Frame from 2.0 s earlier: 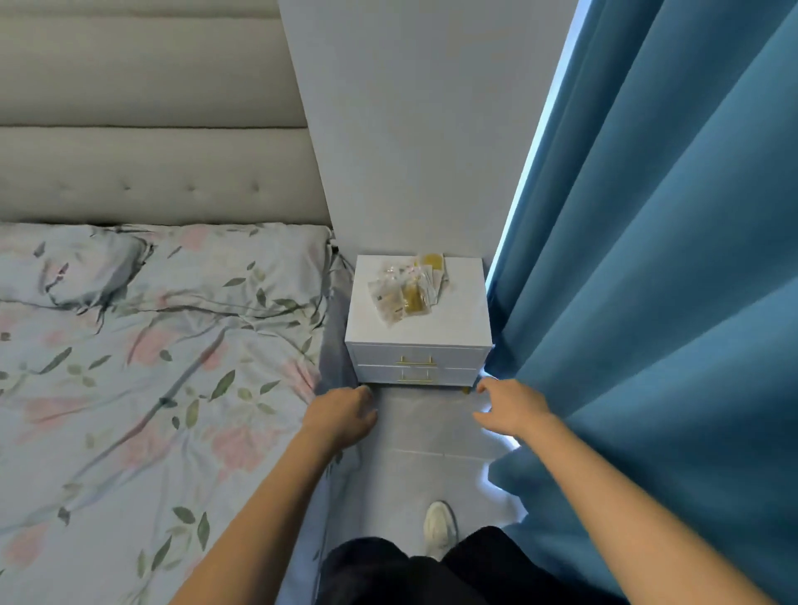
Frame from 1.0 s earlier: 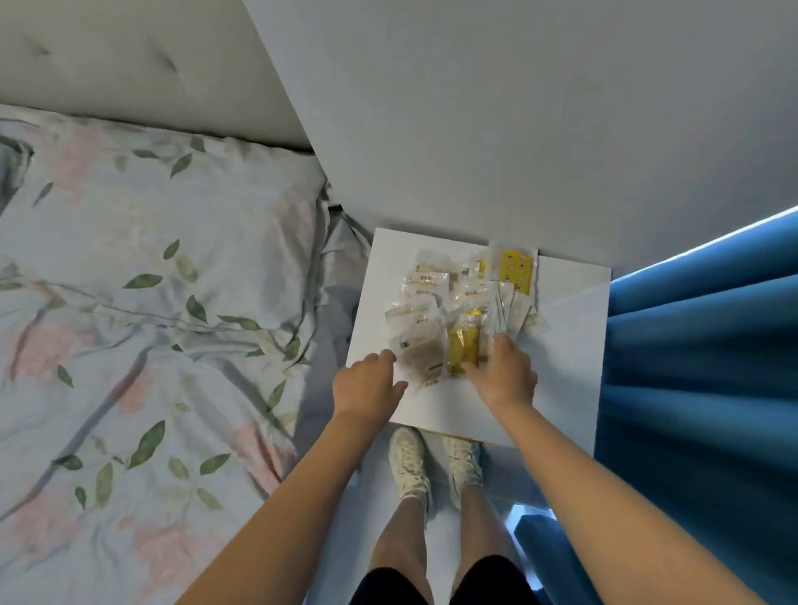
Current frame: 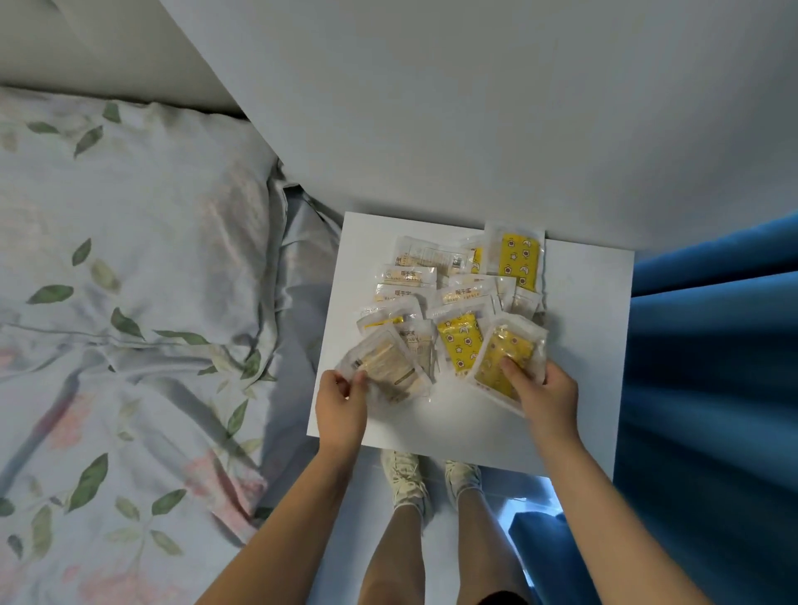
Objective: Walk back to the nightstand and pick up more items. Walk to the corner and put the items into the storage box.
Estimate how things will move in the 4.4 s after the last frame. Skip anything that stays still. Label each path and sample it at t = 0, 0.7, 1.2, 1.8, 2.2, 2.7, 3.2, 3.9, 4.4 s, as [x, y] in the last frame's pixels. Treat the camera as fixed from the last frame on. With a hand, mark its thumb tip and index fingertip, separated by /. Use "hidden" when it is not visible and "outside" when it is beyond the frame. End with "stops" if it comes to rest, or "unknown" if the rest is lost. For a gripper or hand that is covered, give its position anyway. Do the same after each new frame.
bunch of beige-label snack packets: [387, 367] [404, 364] [401, 361] [417, 390] [371, 420] outside hidden hidden hidden
bunch of yellow snack packets: [506, 361] [467, 356] [447, 360] [461, 374] [526, 390] hidden hidden hidden hidden
left hand: [357, 370]/[355, 383] [412, 384]/[397, 367] [422, 399]/[411, 387] [413, 373]/[404, 374] [355, 391]/[377, 389] unknown
right hand: [500, 359]/[505, 358] [465, 359]/[482, 338] [448, 364]/[463, 366] [462, 366]/[475, 344] [520, 377]/[528, 365] unknown

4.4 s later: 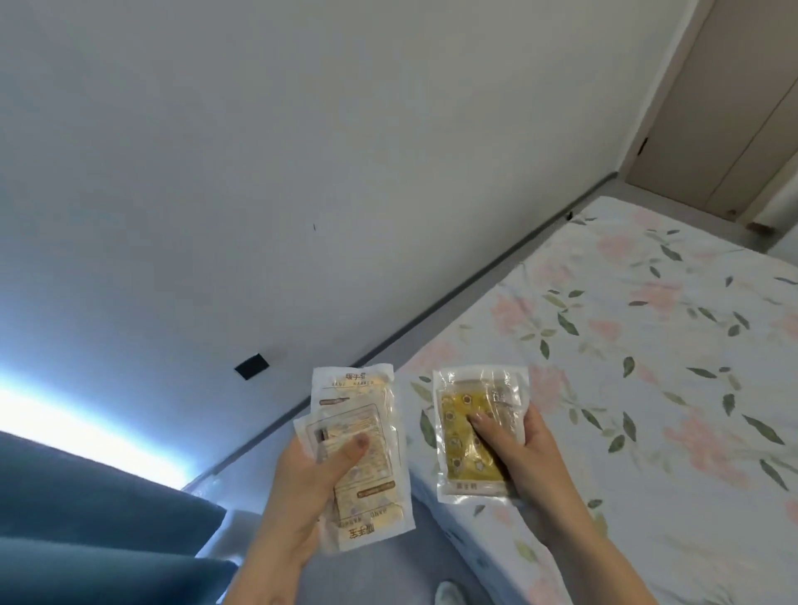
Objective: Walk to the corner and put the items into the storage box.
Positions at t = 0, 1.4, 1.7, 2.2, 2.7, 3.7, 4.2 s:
bunch of beige-label snack packets: [358, 458] [405, 133] [477, 99] [551, 61] [608, 22] outside outside
bunch of yellow snack packets: [479, 433] [450, 149] [516, 93] [602, 61] [655, 26] outside outside
left hand: [372, 446]/[362, 423] [415, 123]/[415, 123] [484, 93]/[482, 96] [557, 55]/[556, 56] [614, 17]/[614, 19] outside outside
right hand: [473, 418]/[482, 397] [449, 141]/[457, 139] [512, 84]/[523, 92] [603, 56]/[610, 55] [655, 20]/[660, 22] outside outside

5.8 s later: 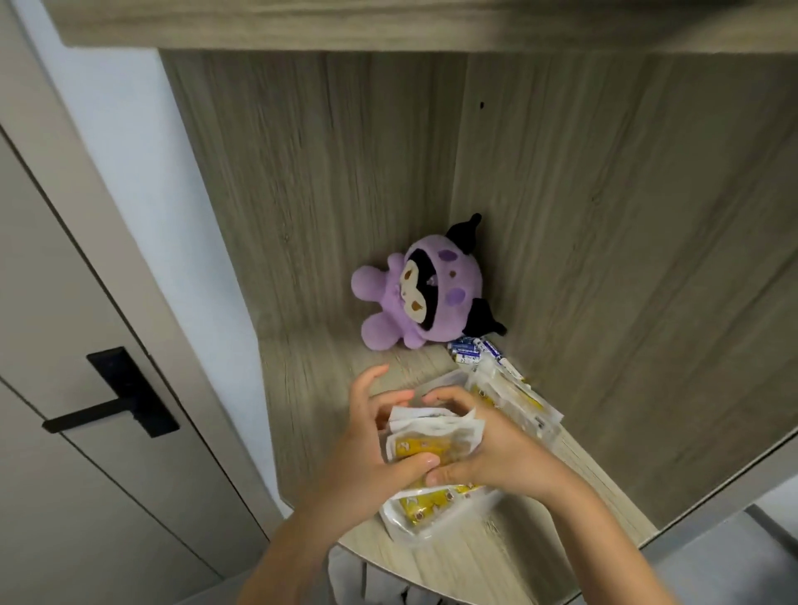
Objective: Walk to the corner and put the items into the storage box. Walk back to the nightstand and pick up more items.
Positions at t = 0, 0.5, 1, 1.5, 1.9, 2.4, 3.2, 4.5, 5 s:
bunch of beige-label snack packets: [421, 413] [418, 377] hidden hidden hidden hidden hidden hidden hidden
bunch of yellow snack packets: [430, 444] [430, 426] [478, 378] [453, 442] [451, 452] [464, 451] [476, 443] hidden hidden
left hand: [437, 459]/[401, 365] [448, 452]/[410, 384] [409, 417]/[413, 387] [427, 499]/[427, 439] [440, 458]/[404, 427] [430, 438]/[469, 396] [468, 447]/[491, 397] unknown
right hand: [423, 484]/[418, 406] [423, 462]/[414, 401] [473, 413]/[458, 365] [442, 471]/[455, 444] [456, 457]/[474, 395] [464, 433]/[467, 400] [557, 451]/[538, 420] unknown

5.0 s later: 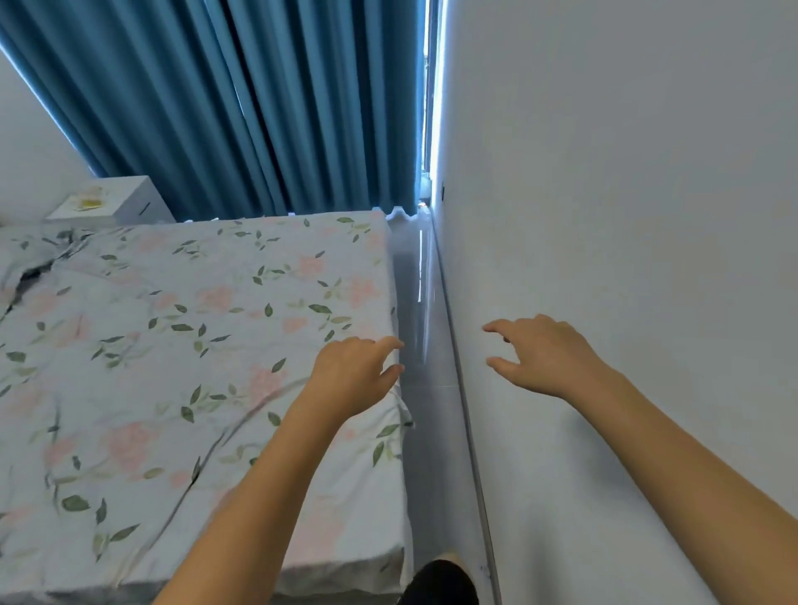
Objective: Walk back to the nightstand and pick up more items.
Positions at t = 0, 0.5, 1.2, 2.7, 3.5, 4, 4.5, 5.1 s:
left hand: [405, 354]/[404, 329] [413, 251]/[408, 243] [364, 149]/[360, 150] [296, 74]/[289, 77] [205, 85]/[199, 92] [129, 99]/[124, 105] [75, 119]/[71, 124] [73, 171]/[65, 177]
right hand: [487, 351]/[481, 317] [471, 256]/[475, 240] [401, 130]/[402, 129] [316, 65]/[310, 63] [208, 78]/[199, 80] [141, 92]/[134, 94] [84, 108]/[81, 112] [91, 151]/[89, 154]

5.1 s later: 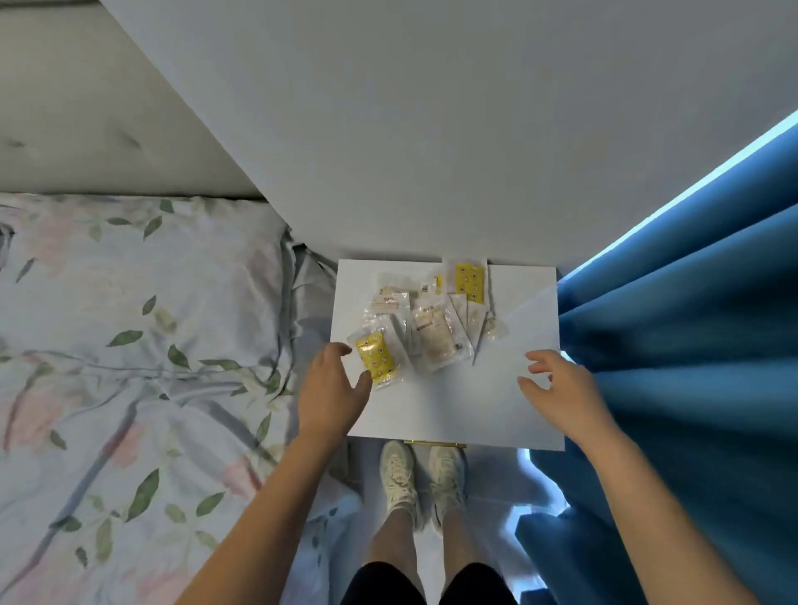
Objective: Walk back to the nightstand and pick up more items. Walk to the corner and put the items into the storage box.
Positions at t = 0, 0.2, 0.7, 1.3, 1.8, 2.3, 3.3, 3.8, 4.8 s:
bunch of yellow patterned snack packets: [379, 355] [377, 352] [373, 355] [351, 374] [358, 379] [366, 375] [273, 427] outside hidden
bunch of beige-label snack packets: [439, 333] [439, 333] [439, 333] [437, 324] [435, 328] [446, 325] [406, 369] outside hidden
left hand: [369, 371]/[348, 351] [387, 350]/[341, 348] [388, 352]/[357, 346] [355, 361]/[335, 348] [362, 365]/[362, 357] [368, 358]/[366, 351] [246, 415]/[237, 406] unknown
right hand: [518, 380]/[522, 355] [504, 400]/[490, 374] [468, 375]/[461, 354] [423, 338]/[450, 316] [425, 335]/[448, 326] [434, 331]/[439, 314] [388, 376]/[384, 333] unknown

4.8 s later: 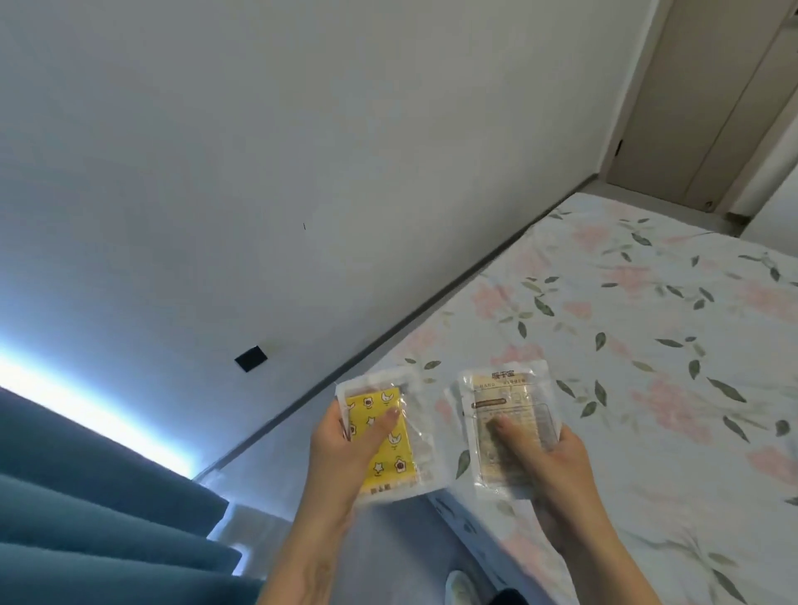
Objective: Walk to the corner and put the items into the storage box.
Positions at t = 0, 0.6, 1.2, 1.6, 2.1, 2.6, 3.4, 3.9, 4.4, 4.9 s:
bunch of yellow patterned snack packets: [388, 435] [274, 287] [245, 174] [295, 149] [423, 92] [483, 67] [553, 31] [623, 11] outside outside
bunch of beige-label snack packets: [506, 428] [357, 257] [324, 170] [360, 150] [472, 98] [522, 74] [594, 27] [660, 7] outside outside
left hand: [395, 417]/[385, 404] [274, 269]/[267, 265] [253, 161]/[248, 155] [300, 138]/[297, 134] [429, 83]/[428, 81] [489, 59]/[488, 57] [559, 25]/[556, 22] [629, 5]/[627, 2] outside outside
right hand: [493, 428]/[493, 416] [342, 248]/[354, 254] [320, 167]/[321, 160] [358, 147]/[361, 141] [469, 95]/[474, 93] [519, 70]/[526, 69] [591, 22]/[596, 23] [658, 3]/[662, 1] outside outside

